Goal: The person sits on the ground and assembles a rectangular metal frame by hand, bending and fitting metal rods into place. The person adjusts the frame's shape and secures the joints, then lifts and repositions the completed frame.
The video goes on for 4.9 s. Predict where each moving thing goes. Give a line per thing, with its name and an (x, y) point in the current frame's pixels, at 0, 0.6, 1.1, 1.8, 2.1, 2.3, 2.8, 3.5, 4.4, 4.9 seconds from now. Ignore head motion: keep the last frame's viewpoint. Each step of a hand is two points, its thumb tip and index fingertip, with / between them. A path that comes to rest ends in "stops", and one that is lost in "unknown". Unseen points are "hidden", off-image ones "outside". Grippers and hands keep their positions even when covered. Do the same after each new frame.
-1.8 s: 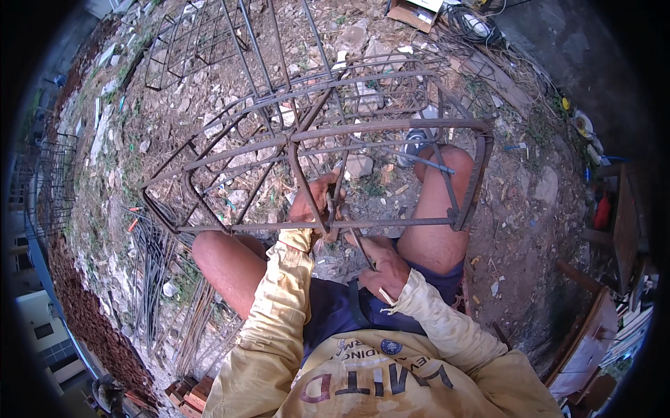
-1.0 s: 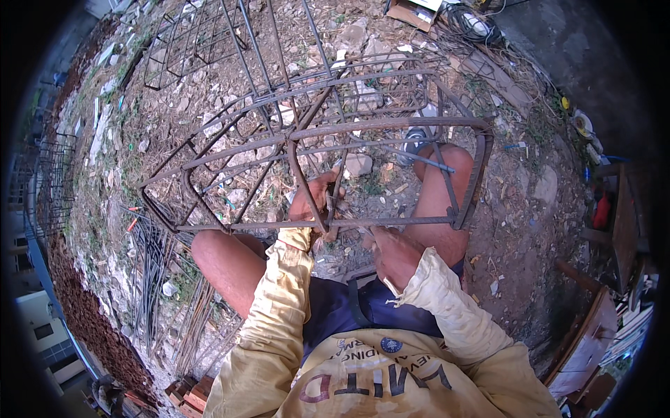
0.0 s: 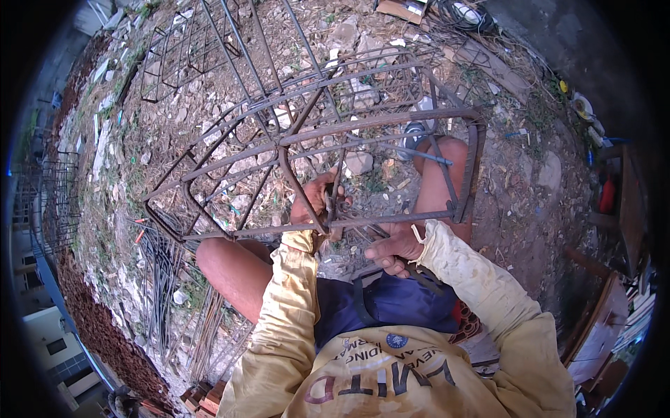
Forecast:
right hand: (369, 255)/(352, 227) (372, 269)/(383, 249) (387, 255)/(391, 269) (400, 247)/(392, 269) (387, 264)/(403, 264) (390, 276)/(403, 269) (402, 259)/(399, 256) (394, 276)/(400, 278) (408, 232)/(400, 268) (405, 271)/(408, 266)

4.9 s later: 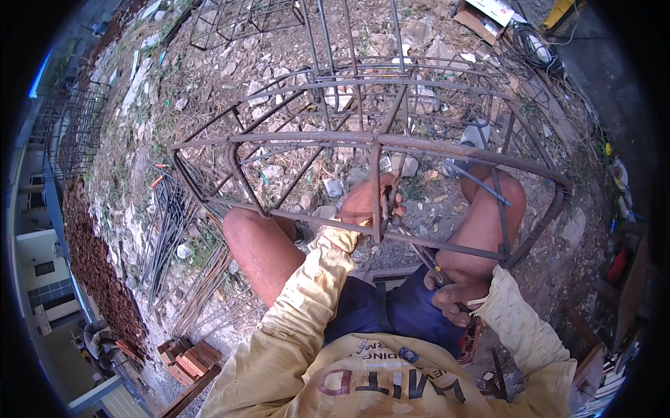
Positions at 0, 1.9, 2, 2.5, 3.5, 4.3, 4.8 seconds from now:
metal pincer pliers: (431, 265) (431, 257) (438, 263) (437, 252) (433, 246) (396, 277) (304, 321)
rectangular rebar cage: (372, 159) (370, 124) (368, 133) stops
thin tie wire: hidden hidden hidden hidden hidden (289, 322) (275, 324)
left hand: (388, 176)/(397, 183) (383, 172)/(403, 185) (369, 204)/(386, 210) (249, 268)/(254, 269) (267, 248)/(267, 252) (284, 323)/(286, 327) (220, 360)/(225, 361)
right hand: (439, 296)/(438, 289) (445, 274)/(423, 269) (444, 277)/(433, 259) (436, 260)/(433, 241) (439, 266)/(441, 263) (402, 301)/(395, 263) (315, 334)/(325, 317)

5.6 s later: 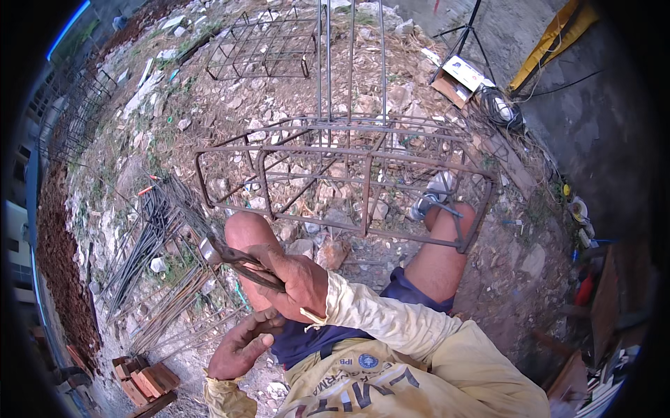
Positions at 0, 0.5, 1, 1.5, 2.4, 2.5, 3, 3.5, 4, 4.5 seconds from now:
metal pincer pliers: (241, 263) (406, 295) (382, 292) (362, 252) (356, 240) (353, 237) (345, 229) (349, 237) (351, 223) (358, 222)
rectangular rebar cage: (348, 176) (348, 176) (348, 176) (348, 176) (352, 183) (353, 183) (354, 184) (363, 181) (361, 178) (354, 184)
thin tie wire: (225, 308) (352, 261) (387, 250) (349, 210) (355, 202) (354, 200) (353, 193) hidden hidden hidden
left hand: (272, 340)/(276, 318) (323, 266)/(333, 265) (376, 260)/(374, 245) (342, 192)/(341, 187) (344, 181)/(344, 178) (353, 176)/(351, 168) (357, 178)/(356, 176) (353, 161)/(351, 160) (368, 190)/(366, 187) (364, 193)/(345, 186)
right hand: (260, 286)/(250, 254) (407, 311)/(401, 302) (378, 258)/(379, 259) (369, 226)/(368, 225) (362, 212)/(362, 212) (360, 212)/(360, 212) (356, 208)/(357, 206) (348, 206)/(347, 208) (356, 200)/(355, 199) (363, 200)/(359, 198)

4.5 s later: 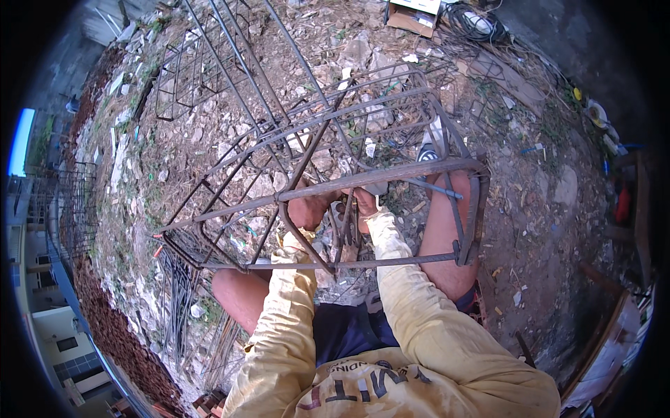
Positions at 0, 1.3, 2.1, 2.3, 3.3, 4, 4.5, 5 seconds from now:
left hand: (341, 193)/(319, 190) (336, 204)/(340, 203) (332, 204)/(336, 211) (328, 202)/(329, 206) (300, 187)/(310, 186) (309, 180)/(314, 183) (323, 194)/(334, 197) (325, 193)/(342, 198)
right hand: (348, 195)/(344, 191) (346, 194)/(343, 199) (353, 195)/(346, 200) (353, 195)/(347, 200) (346, 194)/(340, 196) (350, 196)/(342, 197) (343, 195)/(335, 197) (343, 201)/(337, 204)

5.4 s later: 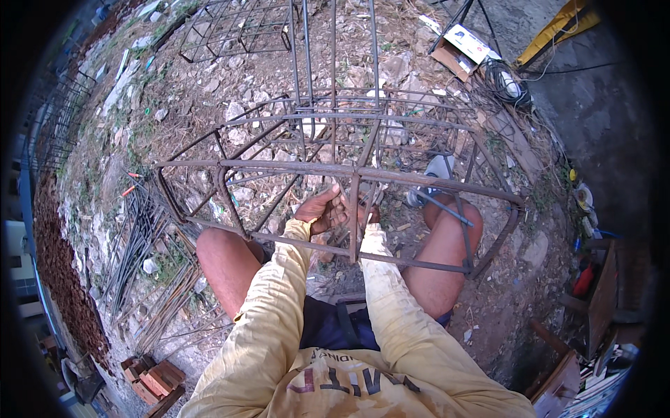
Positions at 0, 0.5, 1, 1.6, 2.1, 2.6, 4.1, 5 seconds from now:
metal pincer pliers: (354, 224) (344, 226) (330, 228) (329, 225) (335, 227) (325, 224) (343, 253) (350, 222)
rectangular rebar cage: (343, 176) (343, 176) (343, 176) (343, 176) (346, 171) (347, 178) (340, 176) (323, 172)
left hand: (335, 188)/(341, 195) (335, 197)/(341, 196) (339, 207)/(343, 202) (332, 201)/(338, 196) (333, 139)/(321, 135) (339, 138)/(332, 141) (344, 121)/(347, 140) (351, 124)/(350, 142)
right hand: (348, 202)/(347, 199) (342, 191)/(347, 191) (331, 198)/(331, 194) (335, 197)/(334, 192) (334, 203)/(332, 200) (331, 217)/(329, 213) (338, 235)/(338, 228) (345, 210)/(351, 198)

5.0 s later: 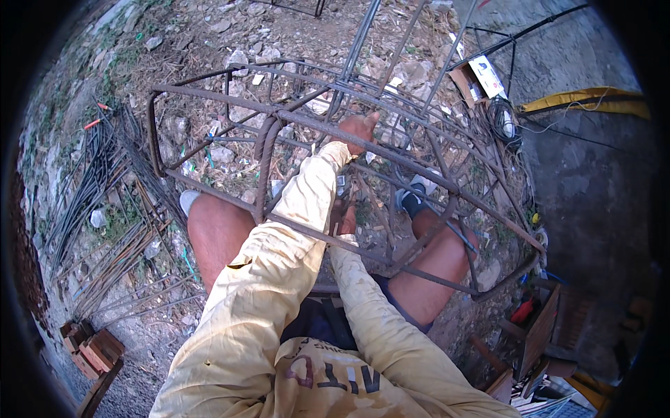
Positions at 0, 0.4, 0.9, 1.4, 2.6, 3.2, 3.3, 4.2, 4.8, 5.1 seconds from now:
metal pincer pliers: (338, 214) (353, 212) (365, 212) (353, 224) (346, 221) (349, 222) (349, 222) (372, 229) (351, 232) (344, 231)
thin tie wire: hidden hidden hidden hidden hidden hidden hidden (362, 299) (338, 299) (354, 302)
right hand: (337, 200)/(344, 189) (348, 204)/(351, 204) (348, 218)/(347, 228) (343, 227)/(355, 223) (339, 217)/(340, 208) (338, 225)/(344, 213) (336, 226)/(342, 214) (364, 246)/(366, 247) (331, 238)/(345, 230) (333, 238)/(327, 236)

